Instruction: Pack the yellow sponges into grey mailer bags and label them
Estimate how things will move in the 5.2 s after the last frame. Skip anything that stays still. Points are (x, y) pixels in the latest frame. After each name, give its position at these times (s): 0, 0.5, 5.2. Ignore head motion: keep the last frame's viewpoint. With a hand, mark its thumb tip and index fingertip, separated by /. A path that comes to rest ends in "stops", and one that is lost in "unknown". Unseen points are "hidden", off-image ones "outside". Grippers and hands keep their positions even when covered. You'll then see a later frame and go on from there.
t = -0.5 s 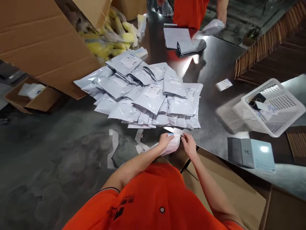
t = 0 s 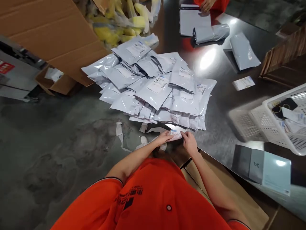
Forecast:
long white label strip: (172, 133) (157, 134) (150, 129)
pile of labelled grey mailer bags: (155, 86) (155, 86) (150, 91)
left hand: (172, 137)/(172, 136) (160, 140)/(160, 141) (112, 70)/(110, 60)
right hand: (185, 138)/(180, 132) (164, 140)/(159, 135) unknown

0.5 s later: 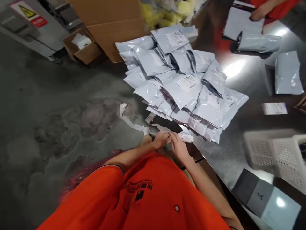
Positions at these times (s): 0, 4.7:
long white label strip: (170, 132) (167, 126)
pile of labelled grey mailer bags: (181, 83) (175, 87)
left hand: (168, 138)/(168, 139) (147, 54)/(148, 43)

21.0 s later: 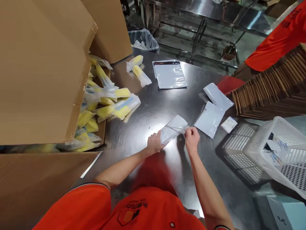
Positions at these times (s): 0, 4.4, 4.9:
filled grey mailer bag: (173, 130) (203, 150) (203, 158)
stack of empty grey mailer bags: (170, 75) (183, 78) (171, 86)
thin adhesive backing strip: (178, 130) hidden (175, 154)
left hand: (164, 145)/(159, 132) (176, 79)/(175, 79) (170, 129)/(169, 124)

